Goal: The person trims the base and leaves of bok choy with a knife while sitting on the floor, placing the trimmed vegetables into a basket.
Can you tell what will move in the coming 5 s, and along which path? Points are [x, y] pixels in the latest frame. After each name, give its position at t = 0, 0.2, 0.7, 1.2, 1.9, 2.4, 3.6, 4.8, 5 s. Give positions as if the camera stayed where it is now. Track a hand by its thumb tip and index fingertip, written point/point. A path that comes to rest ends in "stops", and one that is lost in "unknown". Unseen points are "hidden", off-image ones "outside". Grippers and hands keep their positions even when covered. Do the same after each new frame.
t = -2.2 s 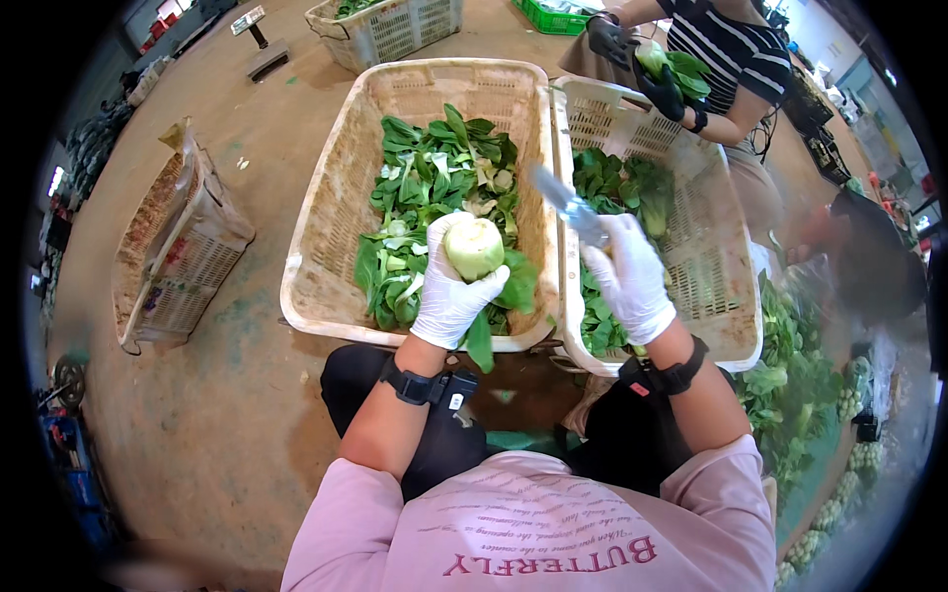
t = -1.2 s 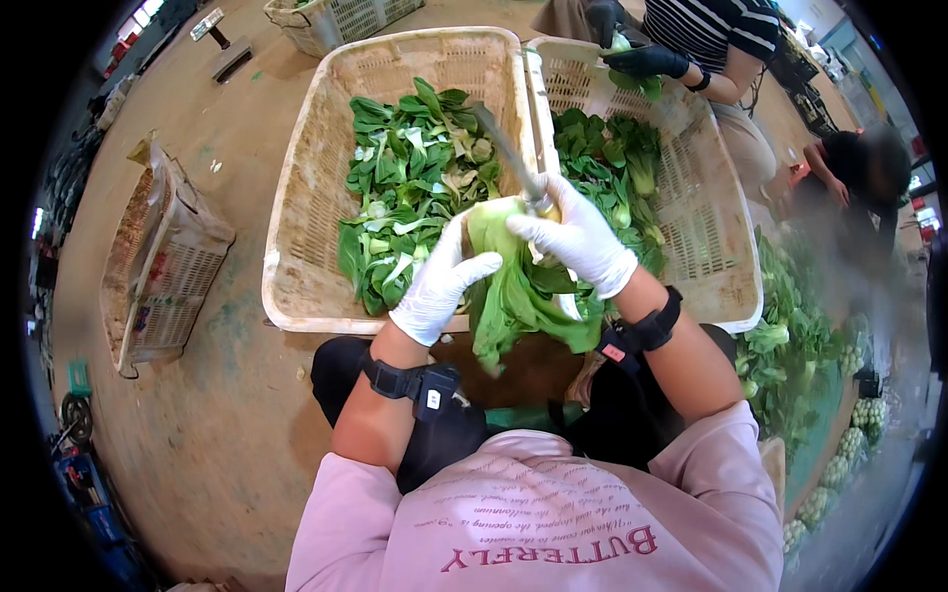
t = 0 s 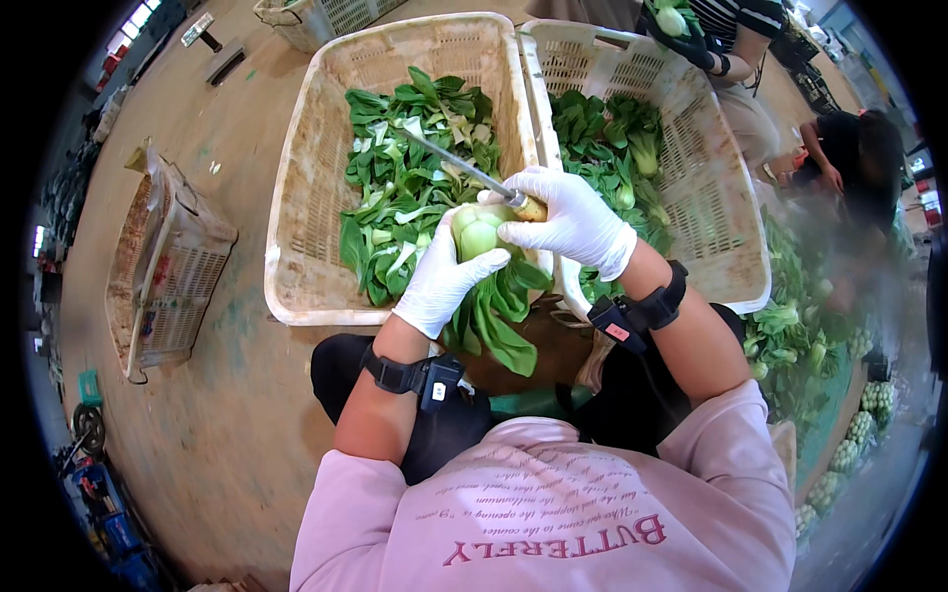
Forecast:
knife with yellowish handle: [474, 175] [480, 182] [457, 228] [489, 190] [593, 155] [585, 185] [584, 188] [665, 144] [640, 145]
green bok choy: [486, 269] [476, 267] [462, 253] [454, 247] [496, 151] [484, 212] [500, 234] [548, 184] [534, 243]
left hand: [506, 252]/[482, 208] [501, 273]/[483, 218] [486, 245]/[469, 213] [488, 247]/[451, 211] [522, 228]/[522, 214] [506, 239]/[496, 193] [410, 183]/[425, 172] [443, 188]/[430, 164] [437, 186]/[447, 162]
right hand: [505, 232]/[495, 198] [519, 232]/[512, 204] [525, 223]/[507, 208] [535, 210]/[535, 203] [550, 229]/[558, 172] [575, 208]/[548, 196] [574, 202]/[553, 205] [617, 183]/[617, 152] [611, 222]/[592, 172]

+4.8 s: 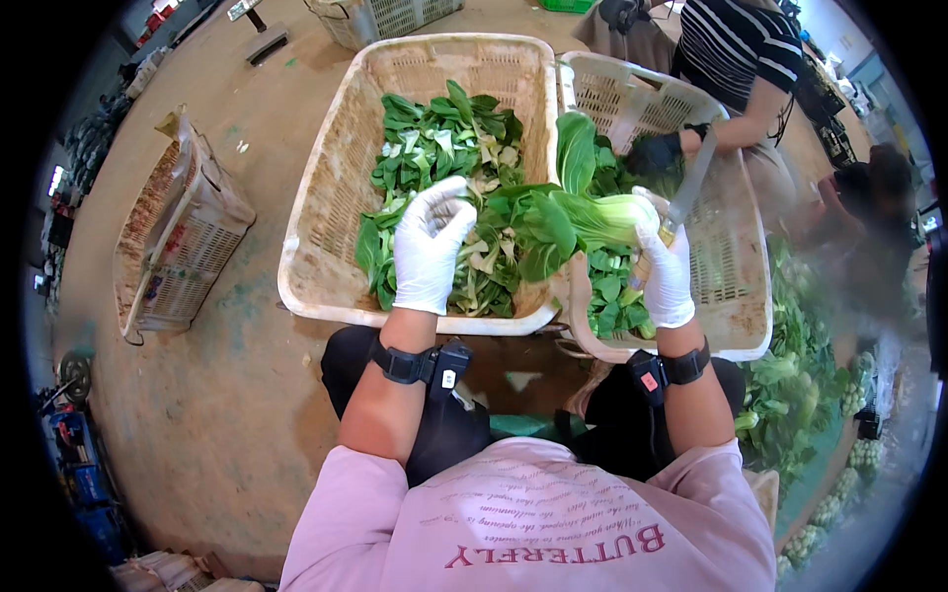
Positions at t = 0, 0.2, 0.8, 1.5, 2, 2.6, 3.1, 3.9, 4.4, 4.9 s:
knife with yellowish handle: [686, 192] [662, 191] [754, 228] [838, 324] hidden hidden [578, 205] [512, 212] [553, 191] [605, 182]
green bok choy: [570, 218] [550, 272] [635, 235] hidden hidden hidden hidden hidden hidden hidden
green bok choy: hidden hidden hidden [667, 293] [667, 293] [647, 288] [505, 237] [510, 257] [471, 193] [454, 219]
left hand: [471, 207]/[460, 182] [466, 204]/[478, 182] [517, 264]/[528, 251] [517, 269]/[520, 241] [500, 262]/[500, 235] [535, 269]/[539, 236] [534, 260]/[512, 220] [526, 276]/[500, 223] [510, 236]/[505, 220] [492, 233]/[502, 210]
right hand: [636, 224]/[639, 195] [625, 261]/[614, 211] [684, 270]/[707, 220] [813, 325]/[810, 321] [624, 304]/[627, 290] [657, 282]/[668, 271] [588, 251]/[594, 228] [516, 262]/[520, 222] [527, 251]/[537, 206] [556, 219]/[553, 199]

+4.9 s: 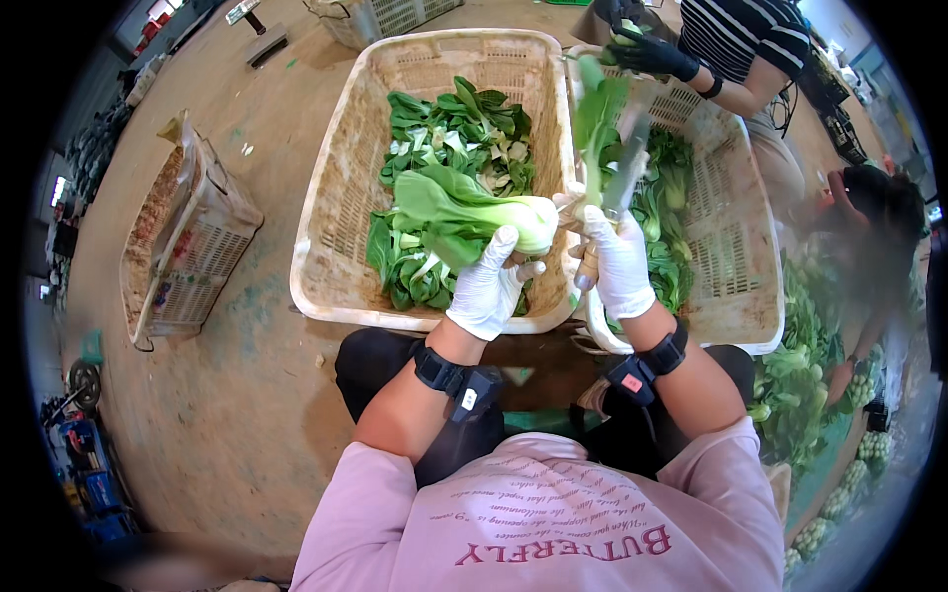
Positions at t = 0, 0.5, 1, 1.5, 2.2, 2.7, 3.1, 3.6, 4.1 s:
knife with yellowish handle: [622, 178] [590, 174] [569, 186] [611, 163] [686, 146] [580, 184] [659, 161] [567, 191] [619, 166]
green bok choy: [474, 218] [474, 214] [461, 196] [517, 204] [528, 216] [529, 214] [529, 216] [536, 212] [515, 201]
left hand: [511, 230]/[520, 207] [511, 235]/[517, 211] [525, 233]/[498, 210] [544, 250]/[496, 220] [550, 265]/[514, 229] [551, 266]/[507, 226] [551, 266]/[511, 231] [551, 265]/[511, 228] [542, 258]/[506, 225]
right hand: [574, 216]/[570, 195] [572, 213]/[563, 204] [550, 236]/[550, 225] [578, 218]/[577, 204] [633, 174]/[627, 171] [554, 230]/[566, 221] [617, 187]/[620, 186] [559, 239]/[567, 217] [584, 211]/[589, 196]

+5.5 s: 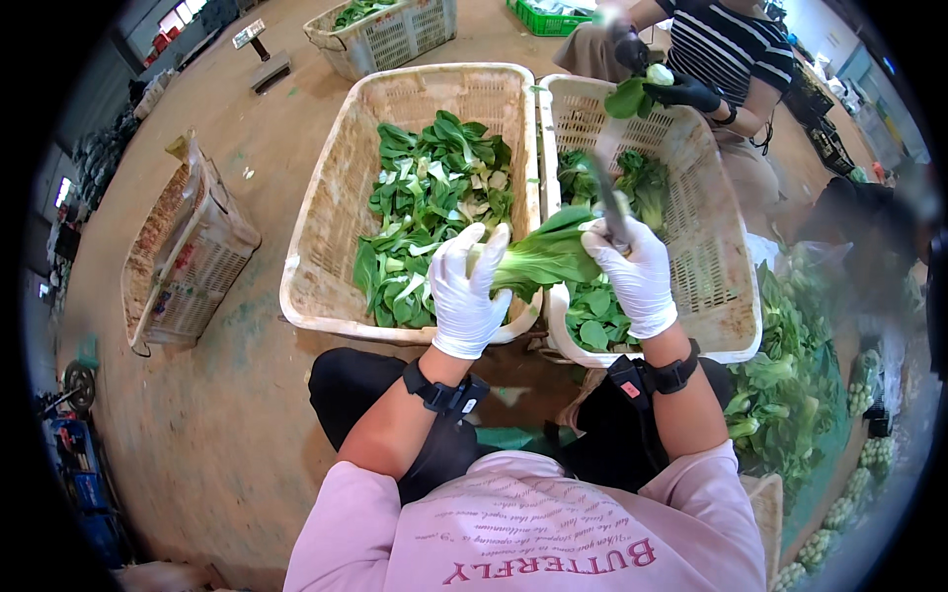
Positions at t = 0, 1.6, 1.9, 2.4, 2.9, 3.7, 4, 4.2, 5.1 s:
knife with yellowish handle: [609, 200] hidden [496, 235] [577, 199] [582, 198] [599, 194] [488, 249] [473, 257] [544, 207]
large leafy bok choy: hidden hidden hidden hidden [591, 235] [474, 208] [491, 228] [492, 241] [485, 224]
left hand: [492, 284]/[507, 235] [548, 262]/[551, 253] [480, 231]/[477, 222] [421, 239]/[397, 216] [463, 240]/[443, 216] [497, 244]/[438, 192] [516, 260]/[469, 203] [517, 269]/[480, 226] [507, 263]/[520, 235]
right hand: [588, 243]/[594, 231] [730, 279]/[718, 282] [513, 275]/[509, 280] [555, 233]/[573, 226] [591, 240]/[599, 235] [586, 231]/[594, 199] [541, 263]/[541, 251] [528, 267]/[530, 257] [533, 226]/[520, 243]

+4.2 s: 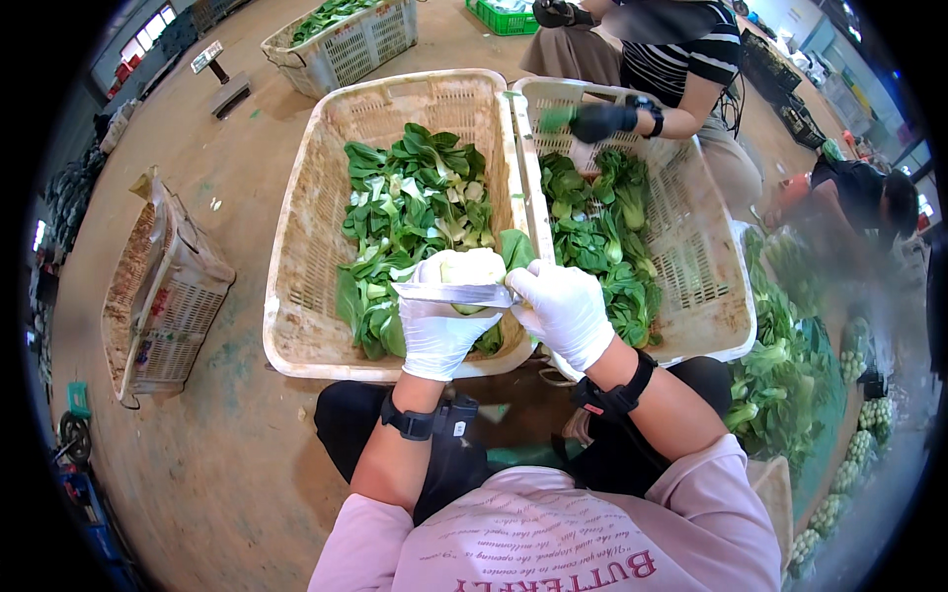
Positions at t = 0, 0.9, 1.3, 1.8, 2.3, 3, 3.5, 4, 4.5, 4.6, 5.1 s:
knife with yellowish handle: [459, 295] [530, 233] [516, 212] [559, 224] [500, 213] [552, 219] [602, 199] [591, 213] [626, 209] [632, 209] [658, 207]
large leafy bok choy: [477, 275] [469, 260] [453, 235] [413, 252] [452, 262] [452, 232] [454, 242] [466, 249] [569, 275] [572, 265] [607, 239]
left hand: [507, 302]/[463, 261] [496, 298]/[510, 271] [499, 288]/[495, 273] [407, 270]/[435, 250] [453, 283]/[461, 253] [431, 280]/[450, 235] [457, 273]/[437, 243] [435, 268]/[482, 241] [529, 279]/[552, 261] [529, 270]/[550, 264] [611, 322]/[605, 279]
right hand: [518, 299]/[520, 289] [520, 256]/[507, 274] [514, 266]/[511, 250] [489, 272]/[497, 240] [522, 232]/[488, 252] [526, 292]/[528, 234] [599, 224]/[577, 227] [570, 266]/[562, 248] [593, 299]/[573, 284] [609, 287]/[587, 272] [629, 234]/[612, 216]

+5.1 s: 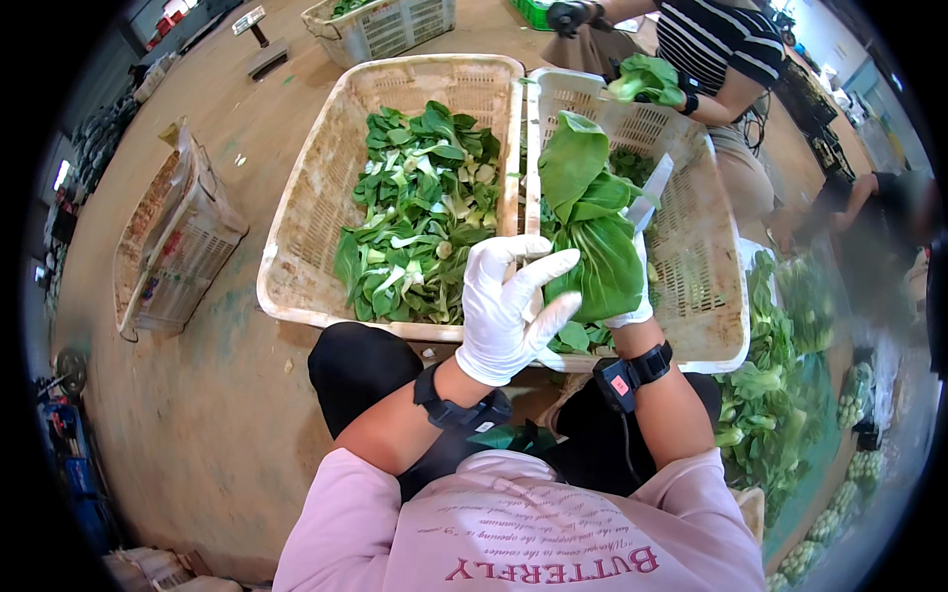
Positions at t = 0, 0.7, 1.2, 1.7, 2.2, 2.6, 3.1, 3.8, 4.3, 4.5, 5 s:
knife with yellowish handle: [649, 195] [642, 211] [644, 207] [688, 195] [625, 208] [569, 198] [803, 360] [661, 263] [635, 292] [633, 278] [613, 191]
large leafy bok choy: [592, 222] [567, 222] [564, 216] [592, 198] [526, 204] [488, 230] [740, 288] hidden hidden hidden hidden
green bok choy: hidden hidden hidden hidden hidden hidden hidden [639, 321] [609, 329] [623, 284] [453, 222]
left hand: [572, 295]/[564, 245] [557, 281]/[557, 241] [551, 273]/[549, 259] [393, 204]/[376, 189] [523, 281]/[406, 184] [469, 239]/[441, 193] [433, 215]/[440, 209] [457, 225]/[467, 228] [454, 239]/[458, 235] [472, 248]/[478, 247] [428, 232]/[449, 212]
right hand: [614, 218]/[601, 201] [608, 226]/[600, 209] [609, 225]/[608, 210] [642, 208]/[650, 194] [556, 257]/[592, 206] [518, 276]/[551, 208] [750, 351]/[767, 333] [654, 295]/[661, 310] [618, 317]/[636, 318] [644, 271]/[647, 282] [575, 241]/[582, 215]

